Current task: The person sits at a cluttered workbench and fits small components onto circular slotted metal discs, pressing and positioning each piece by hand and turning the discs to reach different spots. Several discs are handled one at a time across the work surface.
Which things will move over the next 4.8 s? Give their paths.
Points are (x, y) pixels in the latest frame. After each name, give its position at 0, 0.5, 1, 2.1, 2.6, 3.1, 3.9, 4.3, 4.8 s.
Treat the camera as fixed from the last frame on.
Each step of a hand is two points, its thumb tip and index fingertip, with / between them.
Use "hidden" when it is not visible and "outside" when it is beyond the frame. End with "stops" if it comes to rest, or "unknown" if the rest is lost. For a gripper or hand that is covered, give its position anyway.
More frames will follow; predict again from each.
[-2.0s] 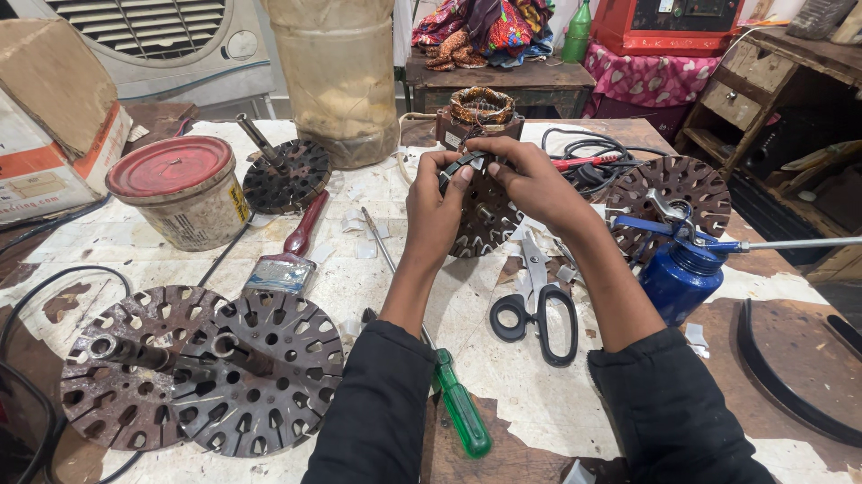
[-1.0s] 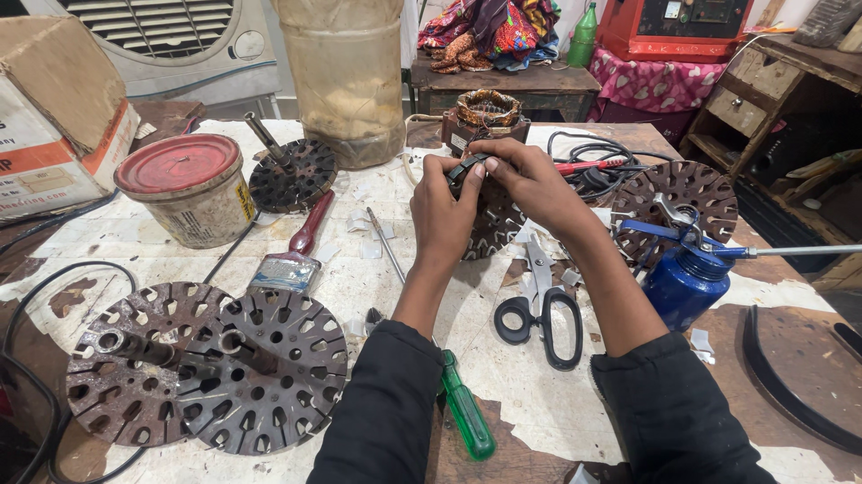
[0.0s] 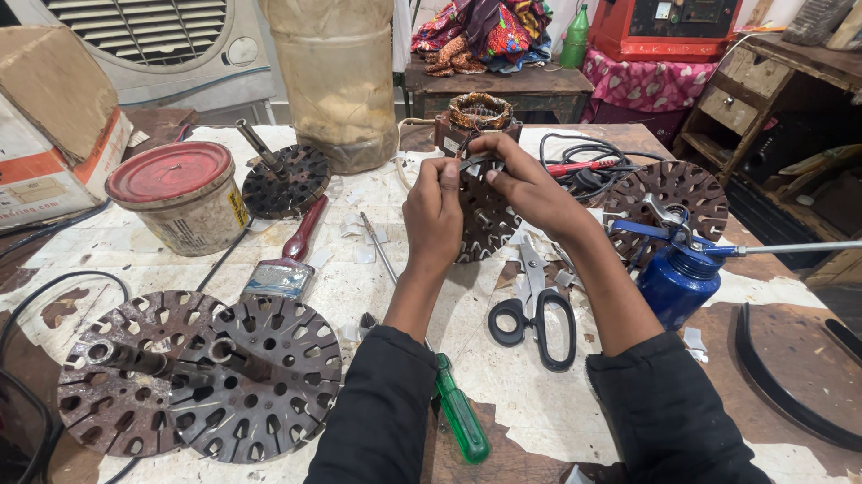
slotted metal stator disc with white paper inserts: (481, 210) (467, 212) (458, 207) (466, 204) (468, 203) (467, 204) (470, 205) (469, 205) (463, 203)
small white insulation paper piece: hidden hidden hidden hidden (522, 201) (511, 190) (491, 177) (479, 231) (465, 297)
left hand: (451, 162)/(454, 167) (464, 169)/(443, 169) (436, 169)/(424, 178) (419, 161)/(430, 185) (423, 164)/(434, 177) (449, 166)/(423, 151) (482, 176)/(479, 173) (470, 171)/(465, 167) (369, 175)/(356, 163)
right hand: (488, 180)/(470, 149) (473, 201)/(462, 149) (507, 181)/(497, 151) (546, 219)/(539, 218) (526, 201)/(521, 193) (519, 189)/(513, 183) (503, 187)/(495, 164) (499, 182)/(492, 178) (489, 191)/(487, 186)

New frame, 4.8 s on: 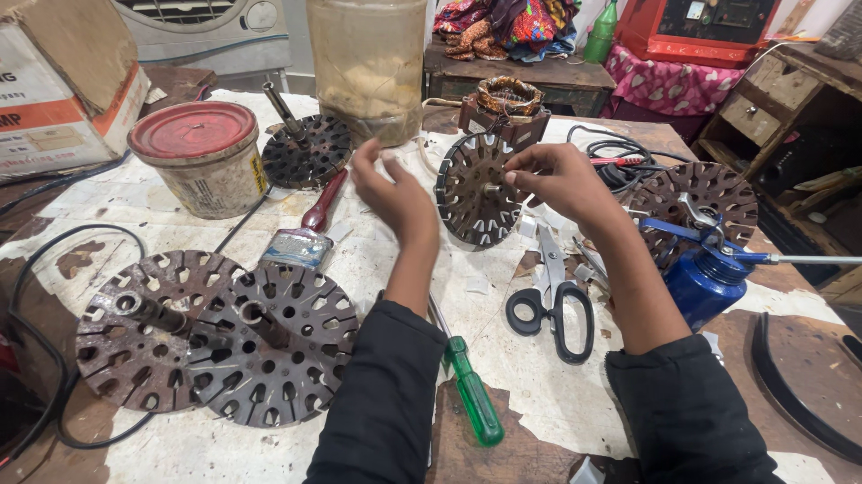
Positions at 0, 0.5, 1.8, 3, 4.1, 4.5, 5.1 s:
small white insulation paper piece: hidden hidden (454, 140) (495, 140) hidden hidden hidden
left hand: (387, 154)/(375, 139) (393, 208)/(374, 197) (460, 149)/(448, 124) (425, 151)/(434, 140) (467, 150)/(474, 167) (467, 151)/(472, 175) (466, 152)/(469, 176)
right hand: (508, 180)/(506, 174) (500, 198)/(498, 189) (488, 160)/(479, 152) (504, 153)/(504, 135) (556, 214)/(559, 200) (544, 209)/(553, 181) (551, 211)/(549, 198)

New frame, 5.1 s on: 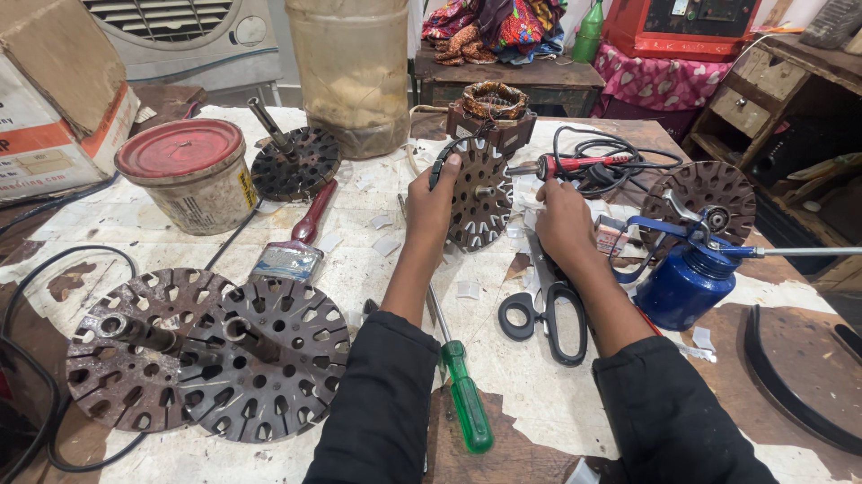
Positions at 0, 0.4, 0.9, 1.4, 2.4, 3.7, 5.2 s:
small white insulation paper piece: (544, 192) (513, 158) (488, 159) (486, 152) (481, 157) (479, 170) (477, 165)
left hand: (456, 157)/(461, 181) (464, 168)/(448, 130) (484, 163)/(482, 154) (472, 157)/(474, 147) (473, 161)/(471, 147) (468, 174)/(473, 168) (471, 166)/(466, 161)
right hand: (544, 212)/(542, 199) (516, 162)/(527, 140) (497, 152)/(493, 143) (505, 141)/(486, 175) (492, 157)/(487, 146) (493, 161)/(486, 162) (489, 163)/(485, 159)

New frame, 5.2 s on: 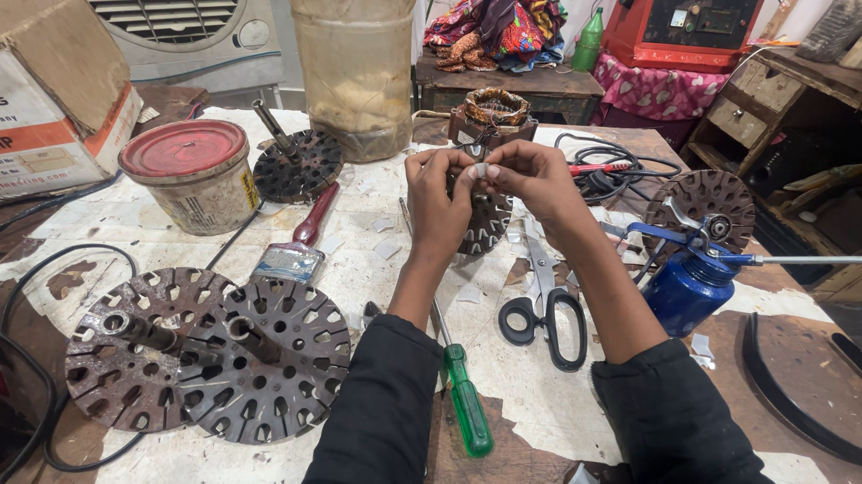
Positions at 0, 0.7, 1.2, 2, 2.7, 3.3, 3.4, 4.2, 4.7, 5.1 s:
left hand: (472, 171)/(467, 166) (467, 161)/(471, 153) (480, 166)/(476, 158) (478, 168)/(476, 168) (482, 178)/(483, 160) (487, 178)/(483, 169) (481, 174)/(479, 173) (476, 169)/(475, 167) (432, 150)/(430, 146) (460, 181)/(453, 151)
right hand: (490, 169)/(486, 164) (489, 160)/(482, 150) (492, 167)/(484, 153) (485, 169)/(486, 177) (493, 167)/(490, 179) (500, 167)/(492, 178) (494, 168)/(487, 186) (488, 171)/(481, 166) (492, 164)/(492, 165) (489, 174)/(489, 170)

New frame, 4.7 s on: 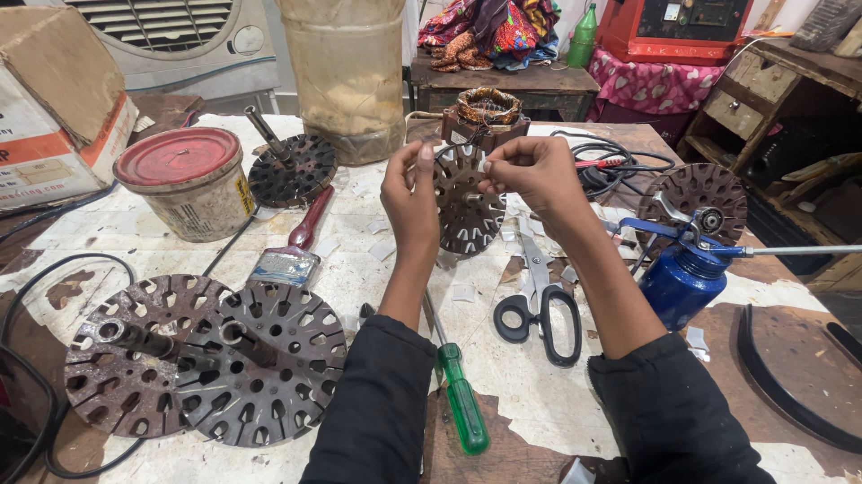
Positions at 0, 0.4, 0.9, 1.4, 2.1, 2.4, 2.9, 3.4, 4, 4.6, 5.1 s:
small white insulation paper piece: (483, 165) (477, 171) (479, 172) (457, 168) (466, 167) (471, 165) (473, 157) (472, 155) (474, 161) (468, 169) (466, 168)
left hand: (426, 151)/(424, 147) (455, 181)/(448, 151) (456, 170)/(449, 164) (448, 161)/(446, 154) (433, 155)/(458, 162) (438, 155)/(457, 161) (455, 158)/(459, 149) (462, 161)/(464, 142) (469, 166)/(464, 161) (459, 162)/(455, 165) (461, 163)/(458, 166)
right hand: (486, 163)/(487, 164) (484, 173)/(483, 169) (484, 173)/(484, 171) (465, 169)/(465, 165) (478, 171)/(473, 165) (476, 159)/(475, 159) (478, 152)/(471, 146) (482, 151)/(474, 156) (480, 157)/(477, 155) (472, 166)/(460, 168) (472, 164)/(466, 167)

